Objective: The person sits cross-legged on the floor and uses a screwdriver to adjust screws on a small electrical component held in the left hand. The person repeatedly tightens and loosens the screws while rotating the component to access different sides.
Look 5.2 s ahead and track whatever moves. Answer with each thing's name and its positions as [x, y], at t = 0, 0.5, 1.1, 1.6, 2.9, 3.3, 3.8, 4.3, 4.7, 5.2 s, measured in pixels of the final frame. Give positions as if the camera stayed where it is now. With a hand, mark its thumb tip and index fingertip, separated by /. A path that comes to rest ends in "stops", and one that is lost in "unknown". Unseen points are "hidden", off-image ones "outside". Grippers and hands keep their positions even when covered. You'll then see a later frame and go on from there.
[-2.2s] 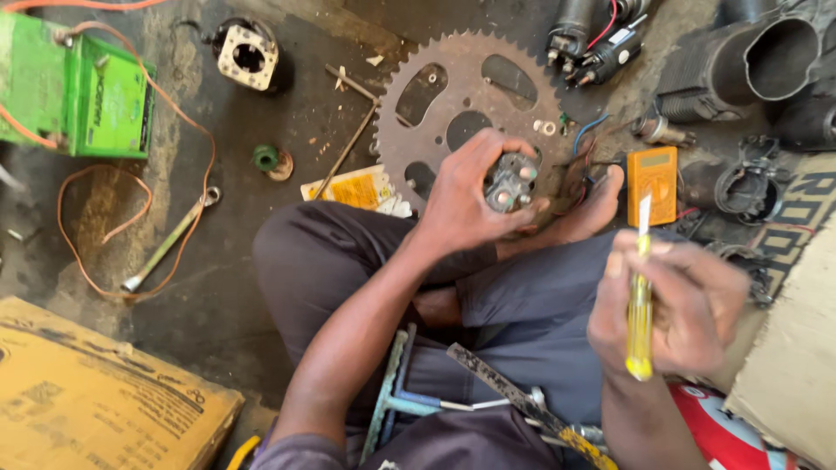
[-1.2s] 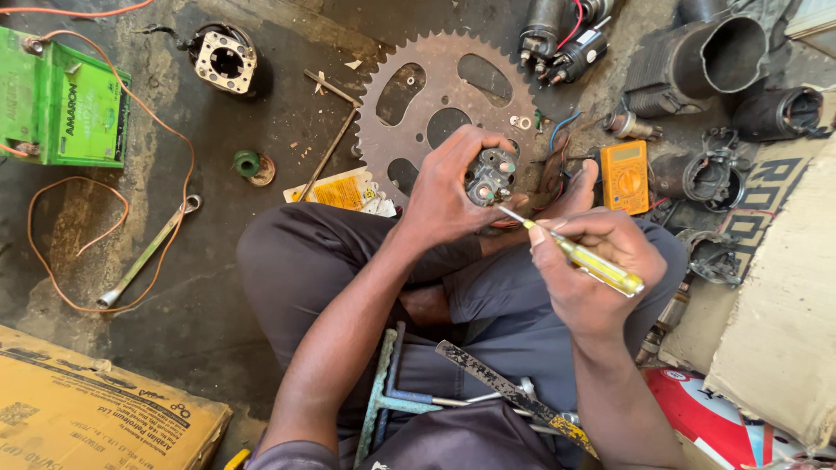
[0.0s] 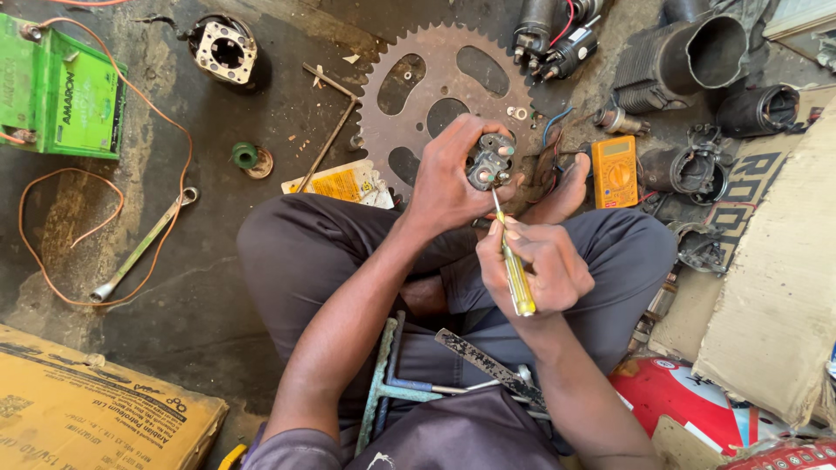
yellow-handled screwdriver: [511, 256] [514, 250] [530, 252] [497, 256] [556, 227] [524, 250] [551, 237] [550, 234] [549, 238] [544, 241]
right hand: [494, 221]/[517, 240] [497, 222]/[517, 234] [509, 221]/[531, 233] [485, 222]/[500, 240] [525, 203]/[544, 207] [500, 222]/[521, 231] [527, 210]/[544, 219] [526, 207]/[543, 214] [525, 208]/[544, 219] [521, 213]/[538, 224]

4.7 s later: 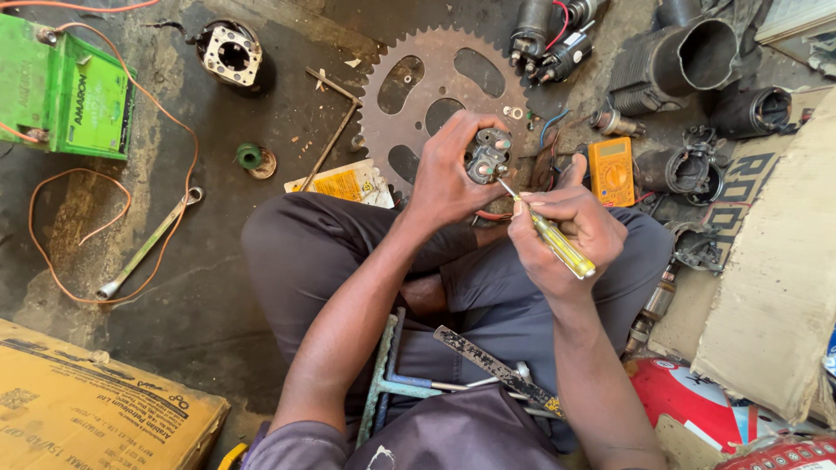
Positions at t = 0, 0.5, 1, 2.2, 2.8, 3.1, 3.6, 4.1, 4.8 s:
yellow-handled screwdriver: [547, 230] [542, 233] [546, 229] [547, 232] [521, 244] [519, 245] [524, 244] [536, 237] [532, 234]
right hand: [524, 201]/[542, 212] [520, 205]/[536, 216] [528, 199]/[542, 212] [525, 205]/[540, 215] [506, 210]/[524, 222] [506, 211]/[524, 223] [507, 211]/[525, 221] [521, 210]/[539, 227] [509, 203]/[530, 211]

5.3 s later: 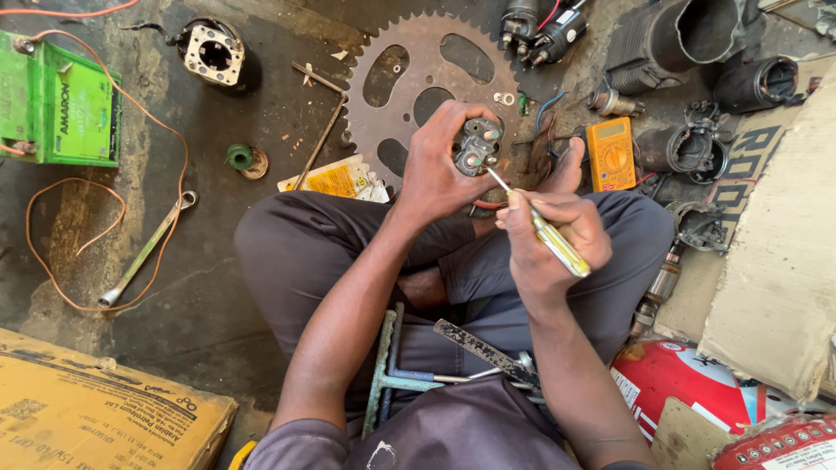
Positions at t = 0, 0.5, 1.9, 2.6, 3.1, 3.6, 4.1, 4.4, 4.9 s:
yellow-handled screwdriver: [538, 223] [508, 229] [565, 157] [579, 165] [550, 169] [552, 170] [557, 167] [555, 170] [552, 180]
right hand: [520, 199]/[538, 208] [470, 207]/[513, 216] [569, 138]/[573, 132] [577, 162]/[583, 155] [542, 176]/[558, 161] [544, 172]/[557, 160] [548, 153]/[551, 156] [550, 158]/[554, 166] [539, 166]/[545, 169]

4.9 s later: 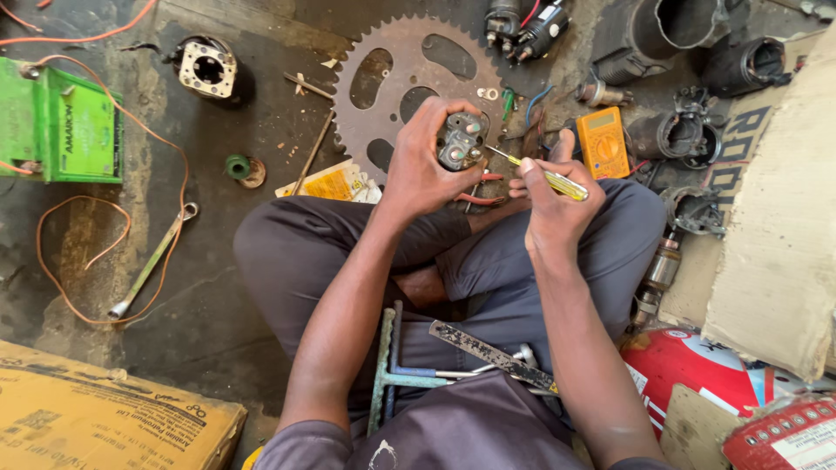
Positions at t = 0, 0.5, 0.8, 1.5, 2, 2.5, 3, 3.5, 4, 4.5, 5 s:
yellow-handled screwdriver: [538, 172] [531, 183] [521, 189] [520, 214] [516, 210] [515, 216] [507, 223] [518, 218] [516, 215] [519, 216] [513, 222]
right hand: [525, 160]/[531, 162] [515, 186]/[524, 174] [511, 197]/[515, 186] [503, 202]/[526, 201] [500, 199]/[521, 202] [499, 197]/[513, 196] [480, 188]/[500, 196] [492, 186]/[510, 193] [488, 180]/[506, 196] [491, 178]/[509, 195] [490, 189]/[508, 197]

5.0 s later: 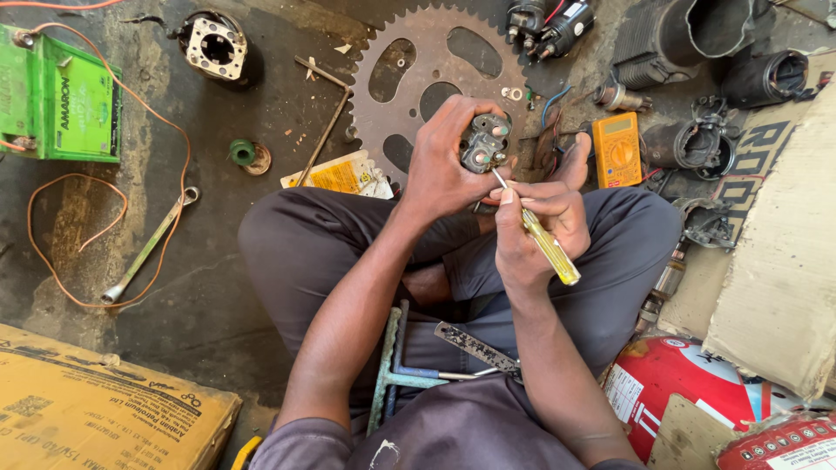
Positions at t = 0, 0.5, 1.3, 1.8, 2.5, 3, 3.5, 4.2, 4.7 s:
yellow-handled screwdriver: [533, 227] [533, 228] [520, 232] [540, 225] [530, 229] [527, 226] [533, 222] [526, 211] [553, 207]
right hand: [511, 192]/[529, 201] [509, 193]/[528, 204] [498, 191]/[518, 209] [518, 191]/[535, 202] [504, 189]/[525, 204] [502, 186]/[520, 199] [501, 178]/[522, 196] [499, 172]/[523, 180] [524, 192]/[531, 183]

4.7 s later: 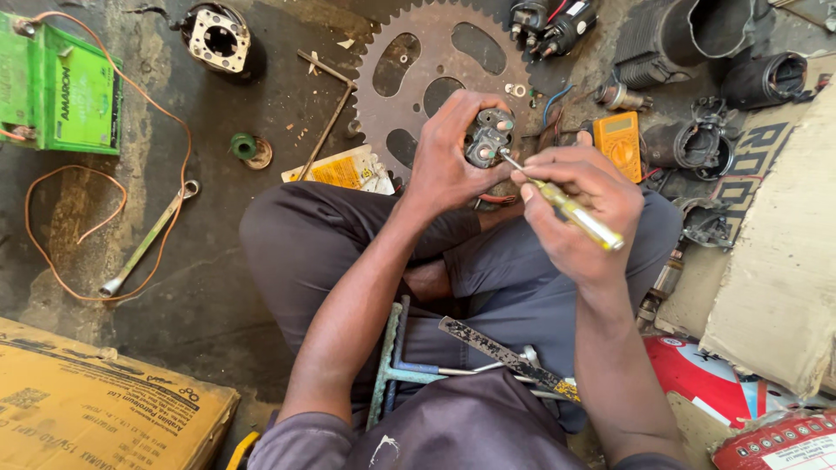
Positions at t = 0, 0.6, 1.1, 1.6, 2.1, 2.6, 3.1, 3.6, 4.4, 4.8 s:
yellow-handled screwdriver: [560, 201] [552, 200] [527, 219] [510, 217] [585, 201] [569, 170] [567, 179] [553, 191] [560, 196] [592, 206]
right hand: [531, 186]/[538, 177] [516, 174]/[531, 168] [508, 187]/[520, 190] [494, 185]/[506, 185] [560, 182]/[575, 178] [547, 163]/[561, 152] [536, 160]/[556, 160] [529, 161]/[542, 167] [540, 172]/[548, 177] [570, 183]/[580, 188]

